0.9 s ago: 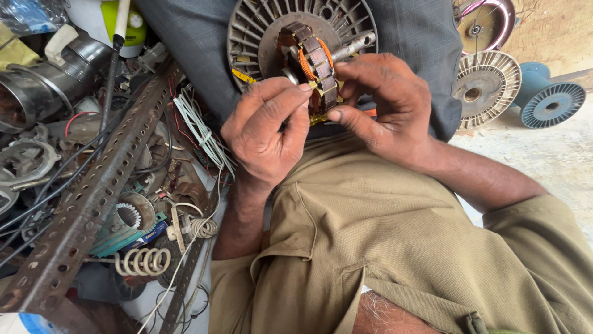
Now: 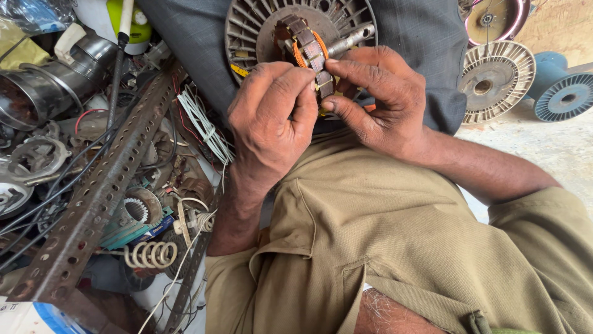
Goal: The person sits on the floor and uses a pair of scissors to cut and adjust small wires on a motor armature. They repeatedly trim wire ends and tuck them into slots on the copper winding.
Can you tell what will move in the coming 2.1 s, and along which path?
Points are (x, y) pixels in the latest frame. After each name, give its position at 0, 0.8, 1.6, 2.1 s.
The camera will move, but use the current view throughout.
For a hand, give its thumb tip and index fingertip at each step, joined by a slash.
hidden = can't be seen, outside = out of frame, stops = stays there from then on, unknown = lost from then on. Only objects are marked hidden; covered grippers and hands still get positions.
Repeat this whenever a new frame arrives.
left hand: (310, 80)/(309, 70) (304, 76)/(300, 69) (308, 85)/(297, 76) (315, 81)/(301, 67)
right hand: (325, 103)/(332, 63) (329, 105)/(336, 65) (330, 110)/(337, 72) (331, 113)/(337, 76)

